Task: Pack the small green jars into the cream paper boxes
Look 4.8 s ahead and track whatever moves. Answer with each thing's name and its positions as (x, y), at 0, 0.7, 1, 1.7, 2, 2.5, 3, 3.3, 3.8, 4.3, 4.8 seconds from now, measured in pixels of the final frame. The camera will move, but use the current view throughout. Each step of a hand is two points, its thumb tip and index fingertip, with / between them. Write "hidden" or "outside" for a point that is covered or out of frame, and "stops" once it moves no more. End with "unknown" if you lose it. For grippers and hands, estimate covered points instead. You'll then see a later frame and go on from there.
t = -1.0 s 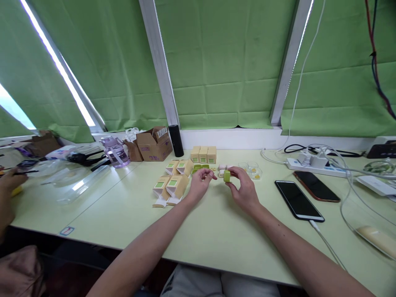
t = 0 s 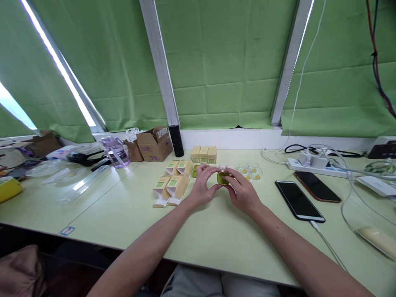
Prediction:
green square cap: (222, 177) (221, 177) (221, 177) (221, 177) (221, 177) (221, 176) (225, 174) (225, 176) (221, 178) (212, 171) (212, 172)
left hand: (221, 184)/(222, 173) (220, 183)/(221, 172) (221, 183)/(222, 172) (221, 183)/(222, 172) (220, 183)/(221, 172) (221, 183)/(222, 171) (217, 183)/(220, 169) (218, 184)/(224, 171) (220, 183)/(222, 173) (214, 178)/(210, 166) (214, 179)/(210, 167)
right hand: (228, 184)/(221, 178) (227, 184)/(217, 177) (227, 184)/(217, 177) (228, 184)/(218, 179) (227, 184)/(218, 179) (228, 184)/(218, 177) (230, 173)/(230, 178) (230, 173)/(229, 179) (229, 174)/(230, 179) (238, 177)/(233, 171) (236, 173)/(231, 172)

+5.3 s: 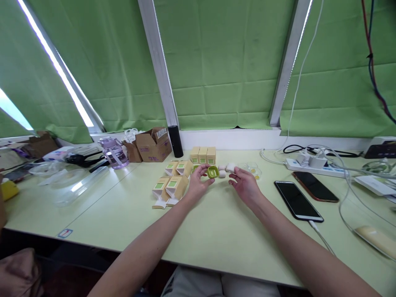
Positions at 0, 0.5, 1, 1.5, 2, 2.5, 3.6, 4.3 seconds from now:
green square cap: (212, 172) (213, 172) (213, 173) (214, 174) (216, 176) (218, 178) (220, 178) (219, 175)
white inner plug: (230, 168) (229, 174) (231, 177) (230, 173) (225, 176) (225, 177) (226, 178) (223, 175)
left hand: (215, 180)/(210, 167) (215, 180)/(210, 167) (215, 181)/(212, 168) (214, 182)/(213, 168) (216, 185)/(217, 172) (219, 186)/(220, 173) (225, 186)/(223, 169) (222, 178)/(221, 169)
right hand: (234, 167)/(231, 169) (231, 175)/(229, 172) (227, 179)/(231, 173) (228, 176)/(229, 170) (224, 176)/(223, 175) (223, 177)/(223, 177) (224, 175)/(227, 179) (222, 181)/(225, 173)

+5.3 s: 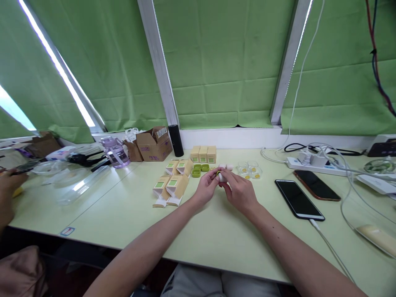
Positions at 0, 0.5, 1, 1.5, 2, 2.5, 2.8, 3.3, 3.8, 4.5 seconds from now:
green square cap: (218, 175) (217, 176) (217, 176) (219, 176) (221, 174) (222, 173) (222, 176) (223, 178) (220, 174) (212, 167)
white inner plug: (221, 176) (221, 177) (220, 177) (223, 176) (225, 172) (226, 170) hidden hidden hidden hidden
clear jar with yellow bottom: (246, 175) (246, 175) (246, 175) (246, 175) hidden hidden hidden hidden hidden (229, 181)
left hand: (221, 177)/(223, 168) (224, 180)/(224, 167) (224, 180)/(224, 169) (224, 181)/(222, 166) (219, 180)/(217, 166) (215, 180)/(220, 168) (217, 181)/(224, 170) (222, 184)/(225, 171) (221, 181)/(219, 169) (212, 170)/(210, 167)
right hand: (224, 180)/(219, 173) (225, 180)/(219, 172) (225, 181)/(219, 173) (225, 182)/(223, 170) (224, 179)/(226, 169) (226, 172)/(228, 170) (227, 170)/(226, 173) (227, 170)/(226, 178) (238, 172)/(235, 171) (234, 183)/(230, 184)

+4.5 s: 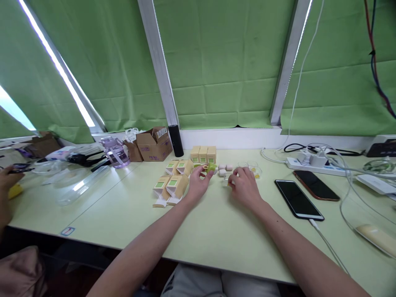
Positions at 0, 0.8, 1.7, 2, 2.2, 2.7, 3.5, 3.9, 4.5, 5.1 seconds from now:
green square cap: (212, 167) (209, 167) (212, 168) (214, 170) (215, 171) (217, 173) (219, 175) (220, 175) (221, 174) (223, 171)
white inner plug: hidden (214, 169) (216, 171) (218, 173) (218, 175) (219, 175) hidden hidden hidden hidden
clear jar with yellow bottom: (229, 181) (220, 188) (220, 179) (221, 178) (220, 177) (221, 178) (220, 181) (220, 181) (221, 178) (223, 173)
left hand: (212, 170)/(210, 167) (209, 166)/(210, 174) (211, 167)/(213, 176) (214, 168)/(215, 177) (215, 169)/(215, 179) (218, 172)/(217, 180) (220, 176)/(219, 175) (219, 173)/(217, 172) (222, 181)/(219, 171) (215, 173)/(216, 167)
right hand: (234, 183)/(230, 184) (223, 193)/(221, 181) (222, 179)/(222, 173) (222, 178)/(225, 173) (222, 178)/(226, 173) (222, 178)/(226, 173) (221, 184)/(222, 176) (220, 184)/(224, 172) (223, 179)/(226, 170) (229, 174)/(227, 170)

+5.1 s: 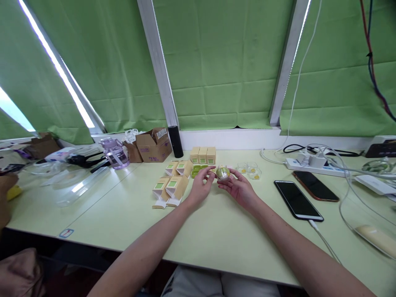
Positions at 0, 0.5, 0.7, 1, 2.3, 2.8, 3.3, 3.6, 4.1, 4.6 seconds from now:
green square cap: (223, 172) (225, 174) (225, 177) (223, 178) (223, 182) stops
clear jar with yellow bottom: (223, 174) (224, 176) (224, 180) (222, 183) (223, 189) stops
cream paper box with green label: (176, 188) (176, 188) (176, 188) (176, 188) (190, 172) (211, 158) (225, 161) (231, 162) (220, 174) (215, 170)
left hand: (215, 174)/(216, 168) (204, 172)/(206, 168) (197, 171)/(197, 167) (187, 172)/(183, 171) (186, 182)/(183, 174) (205, 166)/(205, 159) (218, 175)/(218, 167) (222, 184)/(219, 170) (216, 180)/(214, 163) (213, 180)/(209, 170)
right hand: (229, 175)/(227, 171) (226, 179)/(230, 172) (224, 185)/(227, 173) (223, 187)/(224, 176) (233, 175)/(234, 167) (229, 174)/(229, 170) (221, 176)/(223, 169) (226, 174)/(228, 169) (227, 183)/(226, 168) (232, 180)/(232, 166)

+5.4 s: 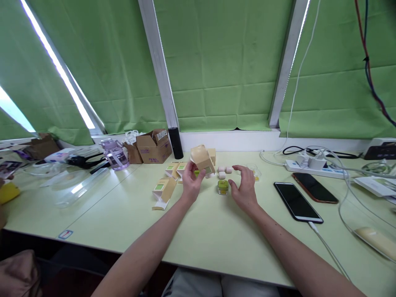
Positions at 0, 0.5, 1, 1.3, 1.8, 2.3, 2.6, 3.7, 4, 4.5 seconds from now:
cream paper box with green label: (202, 160) (212, 167) (217, 170) (221, 170) (220, 173) (220, 173) (220, 173) (219, 171) stops
left hand: (206, 170)/(199, 160) (207, 168)/(202, 161) (212, 170)/(208, 164) (214, 177)/(208, 164) (218, 181)/(215, 168) (218, 179)/(216, 169) (219, 180)/(217, 168) (217, 180)/(213, 166) stops
right hand: (233, 180)/(232, 169) (229, 183)/(225, 169) (228, 182)/(221, 172) (228, 179)/(226, 168) (226, 181)/(224, 168) (225, 181)/(224, 169) (225, 179)/(225, 169) (225, 179)/(223, 169) (223, 181)/(223, 170) (222, 183)/(222, 170)

